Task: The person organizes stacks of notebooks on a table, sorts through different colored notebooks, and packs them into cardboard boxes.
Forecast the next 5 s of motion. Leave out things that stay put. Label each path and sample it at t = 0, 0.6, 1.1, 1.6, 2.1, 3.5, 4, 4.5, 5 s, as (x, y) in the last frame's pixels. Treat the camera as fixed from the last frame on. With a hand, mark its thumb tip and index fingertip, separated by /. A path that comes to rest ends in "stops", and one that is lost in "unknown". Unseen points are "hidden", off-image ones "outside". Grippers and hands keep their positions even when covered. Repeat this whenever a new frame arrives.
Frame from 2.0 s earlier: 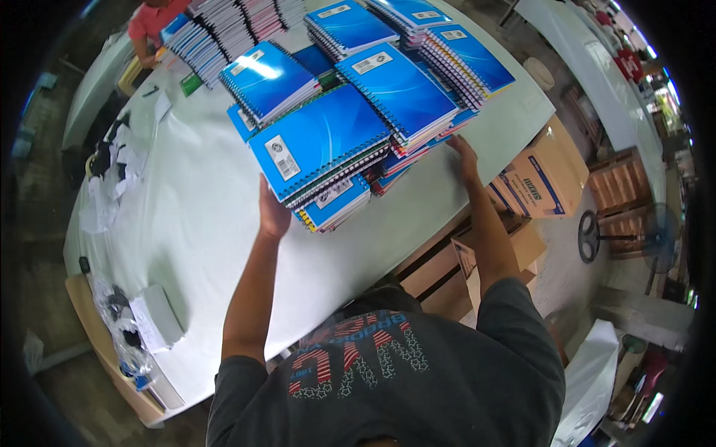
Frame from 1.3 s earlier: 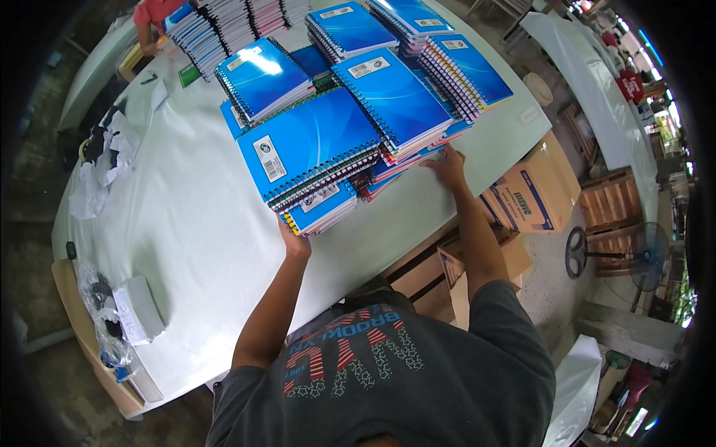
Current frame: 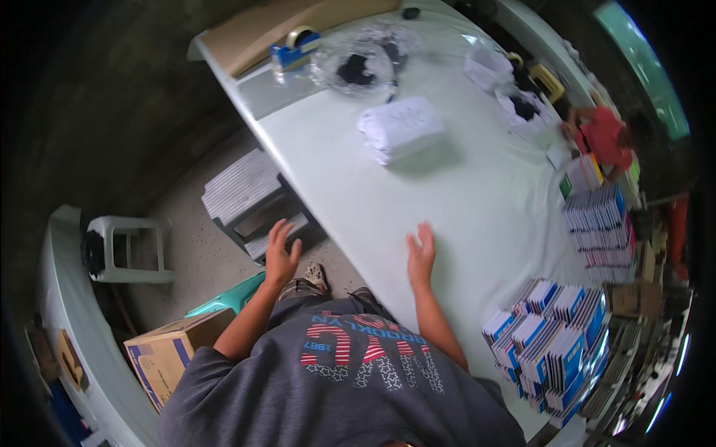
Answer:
white paper wrapper: (401, 129) (396, 131) (394, 128) (399, 128) (401, 128) (371, 131) (376, 134) (369, 150) (366, 137)
blue-handled cutting pliers: hidden (396, 89) (396, 89) (396, 89) (409, 95) (313, 131) (289, 99) stops
left hand: (296, 242)/(292, 224) (297, 208)/(290, 189) (339, 104)/(324, 59) (386, 79)/(377, 46) (404, 107)/(403, 103) (315, 126)/(305, 119) (367, 119)/(365, 101) (361, 110)/(358, 121) (359, 104)/(355, 114)
right hand: (407, 237)/(424, 223) (394, 118)/(424, 109) (390, 123)/(420, 113) (395, 130)/(421, 119) (401, 126)/(427, 121) (409, 125)/(411, 127) (392, 137)/(420, 126) (396, 154)/(427, 135) (393, 135)/(397, 143)

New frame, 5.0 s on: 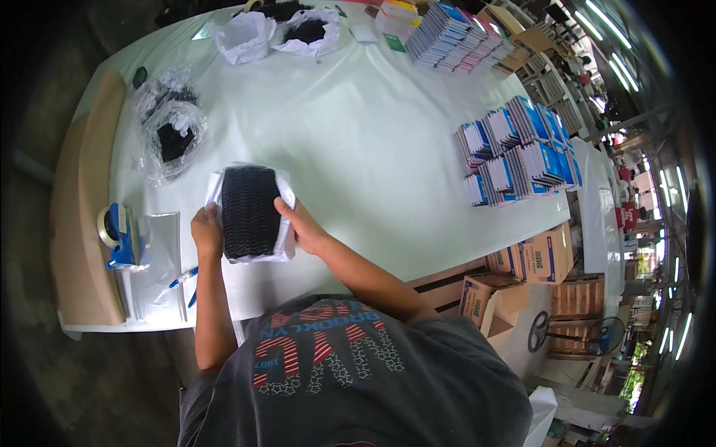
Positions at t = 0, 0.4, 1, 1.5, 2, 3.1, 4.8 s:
white paper wrapper: (253, 218) (229, 205) (204, 205) (147, 223) (175, 198) (164, 210) (148, 226)
bundle of black binding coils: (251, 212) (260, 206) (239, 213) (187, 228) (199, 223) (204, 222) (190, 228)
left hand: (212, 202)/(217, 210) (207, 181)/(228, 179) (214, 221)/(206, 212) (168, 253)/(156, 230) (171, 254)/(152, 215) (170, 218)/(163, 221) (160, 280)/(137, 264)
right hand: (279, 200)/(275, 189) (277, 208)/(280, 195) (244, 226)/(254, 194) (194, 261)/(208, 186) (206, 257)/(226, 172) (202, 236)/(212, 187) (157, 250)/(173, 189)

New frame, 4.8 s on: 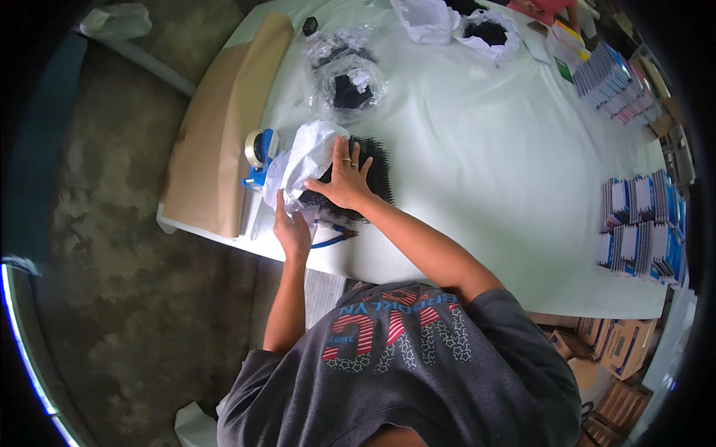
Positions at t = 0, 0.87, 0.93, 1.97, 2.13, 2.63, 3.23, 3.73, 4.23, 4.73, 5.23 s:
white paper wrapper: (302, 162) (274, 145) (298, 150) (245, 128) (253, 134) (241, 139) (166, 202) (277, 97) (372, 87) (341, 83) (332, 62)
bundle of black binding coils: (352, 179) (328, 177) stops
left hand: (296, 215)/(278, 192) (258, 147)/(258, 143) (267, 166)/(265, 160) (225, 120)/(222, 119) (234, 126)/(233, 126) (219, 147)/(221, 148) (146, 219)/(143, 212) (250, 97)/(250, 89) (358, 101)/(351, 91) (332, 70)/(345, 67) (319, 85)/(339, 67)
right hand: (306, 186)/(341, 137) (338, 167)/(376, 140) (350, 164)/(387, 144) (350, 193)/(381, 169) (361, 191)/(388, 170) (265, 171)/(259, 163) (287, 173)/(276, 160) (380, 58)/(375, 59) (368, 93)/(362, 82) (358, 83)/(348, 83) (356, 125)/(351, 110)

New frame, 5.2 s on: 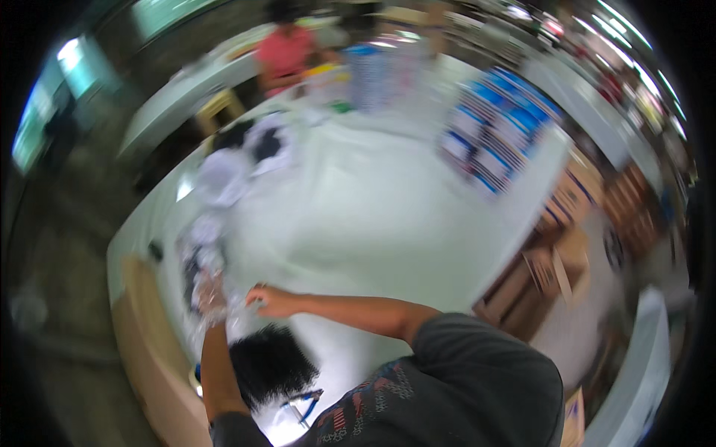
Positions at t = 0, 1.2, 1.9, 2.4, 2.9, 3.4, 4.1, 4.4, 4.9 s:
white paper wrapper: (209, 268) (233, 285) stops
single binding coil: hidden hidden (397, 237) (416, 218) hidden hidden hidden hidden hidden
large pile of blue spiral notebooks: (498, 129) (498, 129) (498, 129) (498, 129) (498, 129) (489, 157) (493, 173) stops
stack of small spiral notebooks with blue top cover: hidden (526, 92) (526, 92) (526, 92) (526, 92) (510, 102) (509, 113) stops
left hand: (214, 293)/(216, 270) (406, 235)/(399, 211) (462, 189)/(446, 171) (422, 239)/(416, 228) (299, 302)/(275, 306) unknown
right hand: (259, 313)/(247, 305) (518, 250)/(514, 238) (559, 211)/(556, 204) (544, 194)/(549, 184) (554, 193)/(559, 188) (535, 146)/(532, 142) (535, 151)/(533, 150) stops

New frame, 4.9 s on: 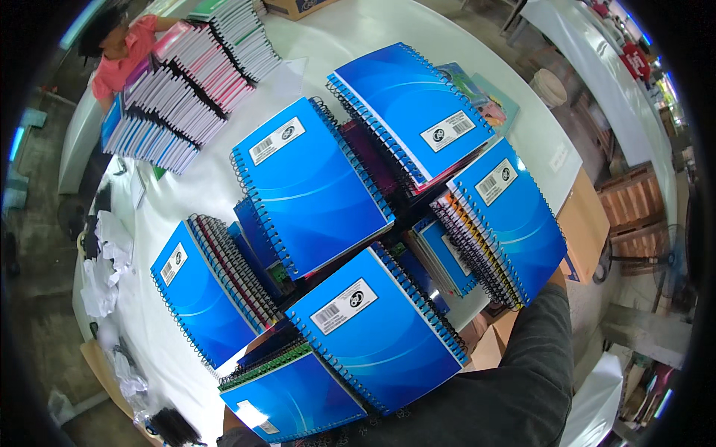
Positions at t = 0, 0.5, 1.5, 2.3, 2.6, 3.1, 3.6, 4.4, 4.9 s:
large pile of blue spiral notebooks: (349, 255) (347, 252) (333, 261) (337, 258) (327, 260) stops
stack of small spiral notebooks with blue top cover: (411, 112) (410, 105) (431, 87) (372, 89) (369, 81) (394, 90) (387, 93) (387, 100) (401, 94)
right hand: (478, 175)/(477, 163) (482, 119)/(460, 109) (498, 77)/(459, 68) (455, 101)/(393, 76) (468, 85)/(400, 66) (476, 139)/(412, 80) (461, 96)/(411, 86) (449, 70)/(407, 64) (413, 144)/(414, 99)

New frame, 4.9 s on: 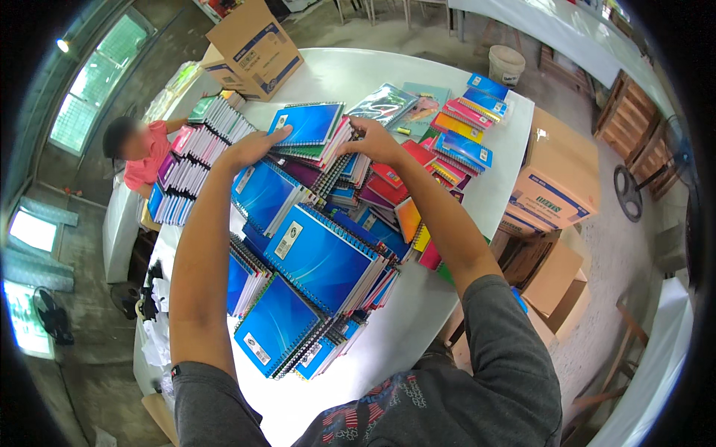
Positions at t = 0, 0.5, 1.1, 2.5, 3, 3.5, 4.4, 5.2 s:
left hand: (293, 127)/(282, 146) (293, 125)/(281, 136) (282, 122)/(269, 125) (304, 132)/(283, 112) (279, 127)/(258, 116) (90, 277)/(77, 218) (408, 393)/(408, 379) (436, 329)/(431, 321)
right hand: (339, 155)/(334, 128) (349, 98)/(340, 89) (342, 94)/(329, 99) (348, 177)/(348, 124) (339, 119)/(330, 110) (437, 134)/(419, 108) (470, 414)/(476, 411) (484, 365)/(492, 358)

